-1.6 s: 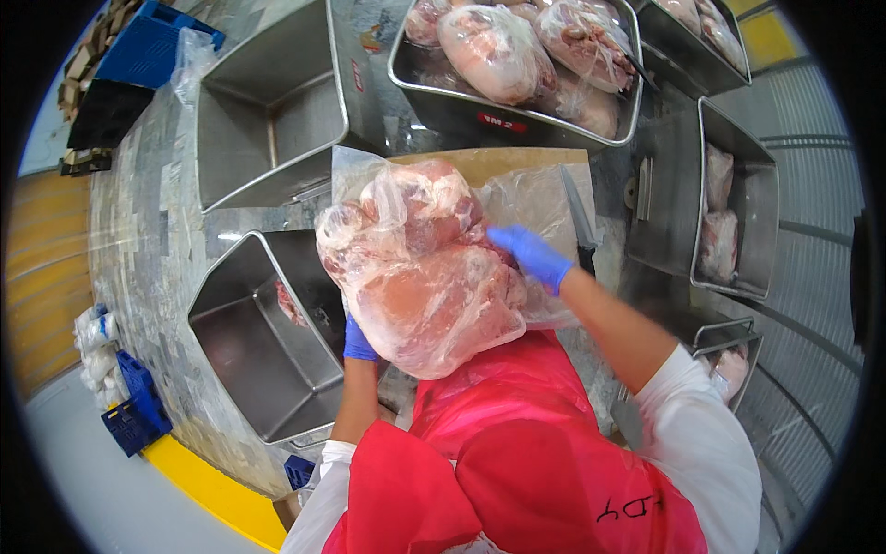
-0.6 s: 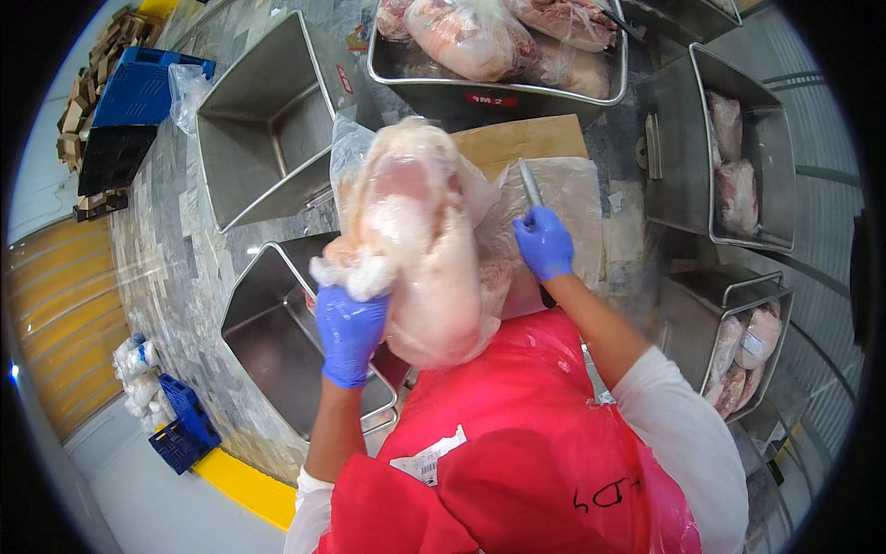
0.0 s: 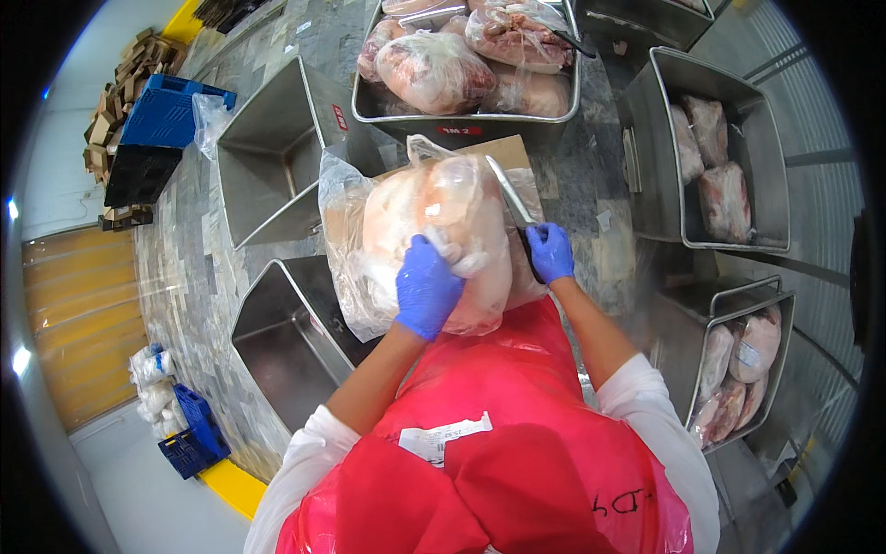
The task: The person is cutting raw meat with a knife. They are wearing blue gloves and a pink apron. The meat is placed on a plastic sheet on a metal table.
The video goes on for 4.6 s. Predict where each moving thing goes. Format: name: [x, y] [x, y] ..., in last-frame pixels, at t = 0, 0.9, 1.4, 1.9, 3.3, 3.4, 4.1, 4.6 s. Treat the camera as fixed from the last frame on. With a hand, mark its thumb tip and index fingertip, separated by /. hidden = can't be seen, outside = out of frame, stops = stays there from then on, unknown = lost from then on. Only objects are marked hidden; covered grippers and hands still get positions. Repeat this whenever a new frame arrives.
large raw pork leg: [436, 238] [435, 248] [413, 244] [418, 248] [444, 246] [446, 245] [449, 250] [367, 291]
black-handled knife: [518, 205] [505, 208] [468, 198] stops
knotted clear plastic bag: [436, 249] [400, 264] [372, 261] [357, 298] [341, 284] [341, 284] [341, 284] hidden
pink-stained plastic wrap: hidden hidden hidden [417, 248] [444, 246] [445, 245] [447, 251] [373, 283]
left hand: [467, 259]/[434, 249] [349, 254]/[345, 252] [338, 257]/[333, 264] [339, 302]/[338, 294] [396, 286]/[404, 281] [392, 283]/[403, 276] [378, 266]/[409, 248] [365, 314]/[323, 297]
right hand: [525, 235]/[539, 229] [499, 270]/[508, 221] [439, 240]/[451, 207] [439, 201]/[446, 193] [469, 160]/[478, 172] [475, 164]/[478, 178] [460, 160]/[448, 171] [359, 222]/[360, 238]

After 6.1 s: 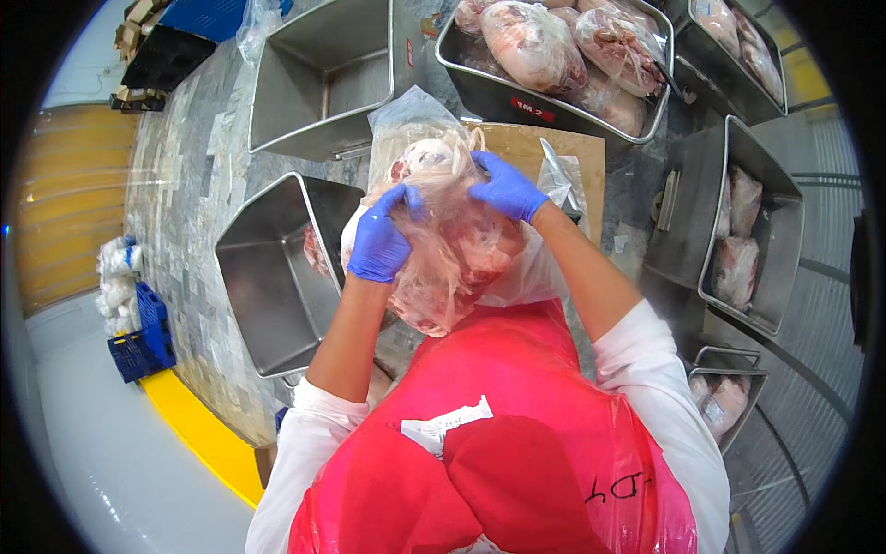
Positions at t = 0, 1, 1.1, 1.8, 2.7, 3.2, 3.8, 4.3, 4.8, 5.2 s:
pink-stained plastic wrap: [440, 222] [459, 226] [459, 226] [438, 222] [418, 232] [487, 206] [473, 200] [435, 211] [444, 187] [460, 172]
left hand: [398, 191]/[410, 189] [454, 309]/[424, 253] [445, 306]/[419, 254] [372, 273]/[355, 267] [461, 294]/[469, 289] [437, 166]/[449, 165] [461, 190]/[467, 181] [371, 250]/[378, 237] [458, 208]/[425, 182] [426, 195]/[429, 187]
right hand: [468, 192]/[469, 158] [485, 182]/[487, 191] [487, 181]/[489, 189] [525, 212]/[533, 194] [488, 318]/[500, 273] [546, 208]/[551, 208] [462, 194]/[458, 173] [508, 192]/[508, 182] [470, 169]/[471, 165] [508, 169]/[504, 146]

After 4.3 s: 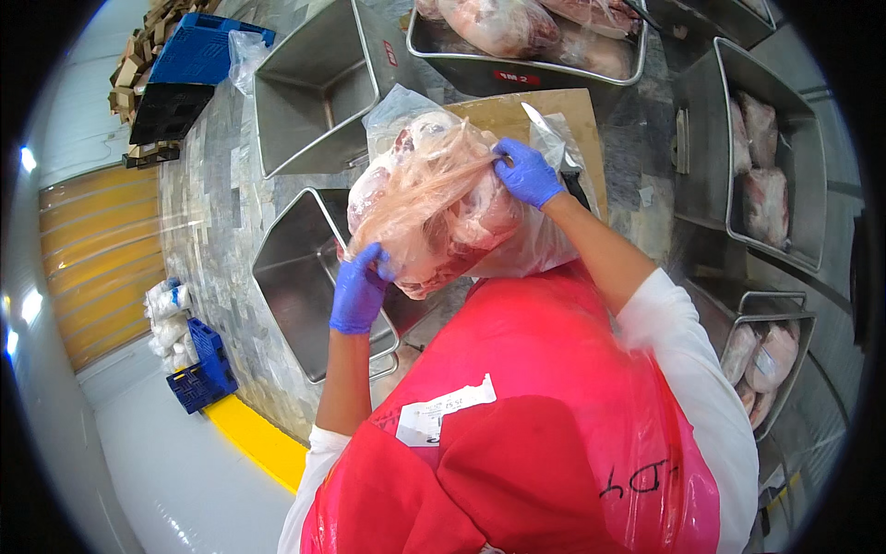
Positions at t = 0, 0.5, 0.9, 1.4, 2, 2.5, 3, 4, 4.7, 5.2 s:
pink-stained plastic wrap: [426, 194] [427, 168] [441, 151] [432, 166] [428, 150] [418, 164] [414, 120] [381, 162] [397, 159] [410, 141]
left hand: [371, 241]/[378, 229] [446, 186]/[411, 169] [413, 181]/[416, 172] [386, 179]/[397, 166] [409, 173]/[411, 161] [385, 141]/[377, 127] [372, 133]/[370, 121] [374, 191]/[356, 176] [427, 200]/[385, 170] [428, 172]/[394, 141]
right hand: [497, 160]/[496, 151] [444, 146]/[447, 142] [486, 137]/[479, 116] [487, 158]/[489, 152] [427, 109]/[427, 101] [354, 158]/[338, 118] [470, 114]/[470, 112] [414, 167]/[400, 135] [436, 169]/[420, 140] [436, 156]/[428, 128]

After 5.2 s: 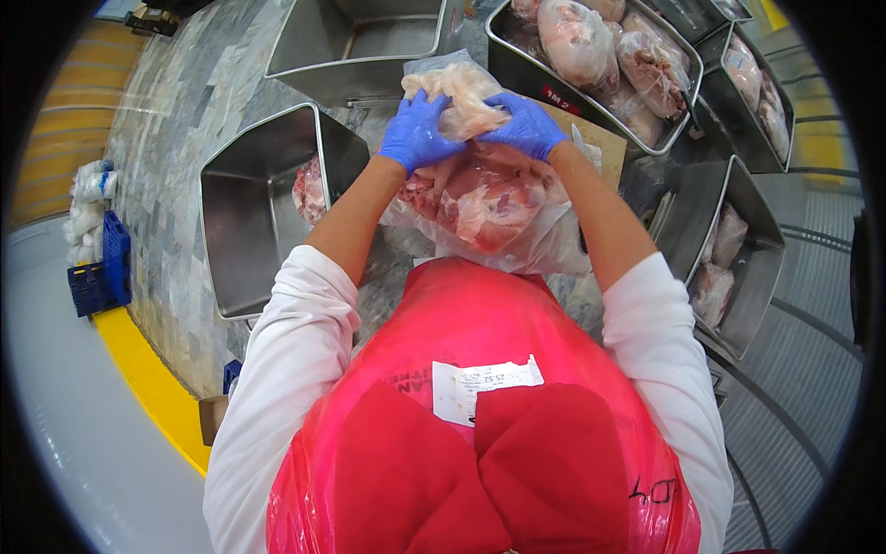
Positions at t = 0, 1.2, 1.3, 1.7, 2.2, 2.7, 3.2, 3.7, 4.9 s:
large raw pork leg: [473, 183] [469, 181] [466, 182] [458, 179] [452, 174] [461, 170] [464, 173] [453, 169] [460, 167]
black-handled knife: hidden [603, 235] [569, 239] [518, 195] [507, 182] [540, 215] [527, 227] [499, 186] [542, 238]
pink-stained plastic wrap: [462, 104] [496, 112] [493, 113] [487, 109] [475, 107] [484, 101] [485, 104] [470, 101] [476, 100]
left hand: [462, 141]/[443, 97] [473, 136]/[445, 75] [471, 131]/[445, 76] [469, 130]/[446, 80] [467, 136]/[437, 90] [466, 129]/[435, 84] [469, 127]/[435, 83] [461, 138]/[424, 96] [460, 127]/[423, 85]
right hand: [484, 130]/[485, 102] [617, 302]/[633, 280] [598, 307]/[612, 277] [565, 241]/[564, 211] [553, 231]/[546, 199] [560, 271]/[563, 243] [572, 289]/[568, 251] [552, 247]/[544, 206] [583, 301]/[575, 264]

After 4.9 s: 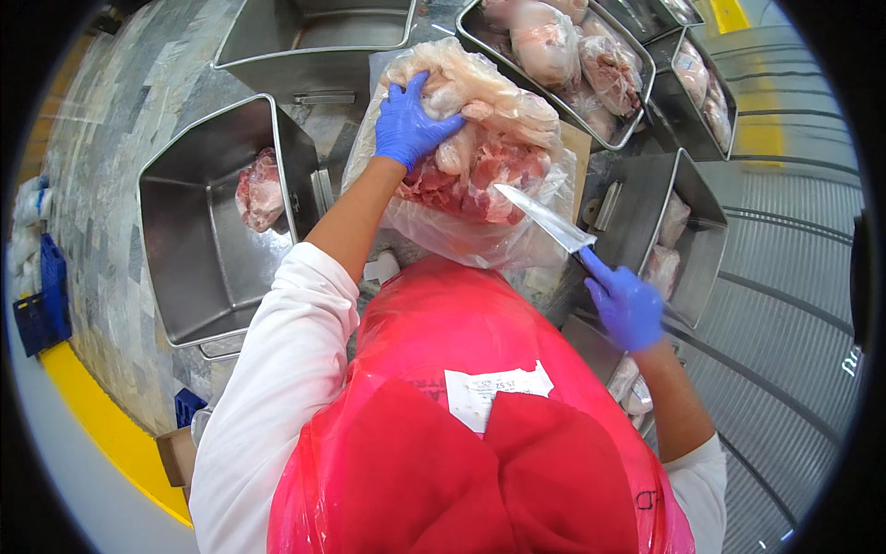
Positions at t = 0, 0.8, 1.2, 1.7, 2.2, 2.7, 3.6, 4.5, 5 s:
black-handled knife: [556, 229] [534, 197] [544, 208] [524, 215] [580, 218] [589, 175] [529, 210] [563, 169] [533, 208]
pink-stained plastic wrap: [482, 94] [470, 90] [478, 86] [489, 92] [498, 95] [496, 94] [506, 98] stops
left hand: [465, 119]/[425, 74] [466, 126]/[424, 81] [467, 121]/[431, 73] [461, 117]/[429, 69] [474, 115]/[429, 61] [481, 116]/[437, 57] [478, 109]/[436, 58] [493, 84]/[461, 62] [486, 83]/[451, 61]
right hand: [593, 284]/[586, 251] [583, 241]/[566, 209] [586, 245]/[570, 219] [553, 248]/[545, 227] [598, 276]/[600, 245] [627, 202]/[615, 187] [532, 259]/[544, 235] [596, 200]/[589, 191] [543, 254]/[553, 225]

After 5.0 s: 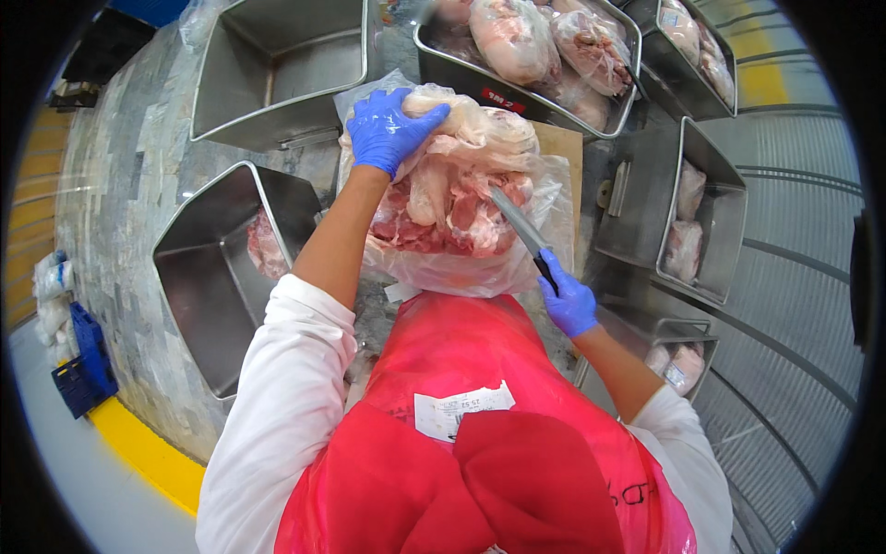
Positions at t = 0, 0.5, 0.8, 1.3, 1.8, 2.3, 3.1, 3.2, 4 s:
black-handled knife: [525, 233] [563, 240] [577, 198] [571, 190] [537, 232] [570, 231] [520, 203] [520, 202] [530, 159]
pink-stained plastic wrap: [468, 129] [470, 131] [462, 128] [469, 130] [463, 132] [463, 127] [440, 131] [439, 129] [451, 125]
left hand: [445, 114]/[406, 96] [431, 114]/[392, 98] [431, 114]/[392, 98] [438, 120]/[403, 100] [420, 111]/[386, 100] [425, 109]/[389, 96] [396, 135]/[364, 125] [396, 136]/[362, 123] [424, 139]/[399, 109]
right hand: [541, 279]/[547, 249] [586, 297]/[588, 265] [622, 236]/[610, 210] [611, 219]/[599, 197] [549, 278]/[557, 249] [608, 276]/[603, 247] [537, 262]/[541, 229] [541, 263]/[545, 229] [576, 171]/[573, 164]

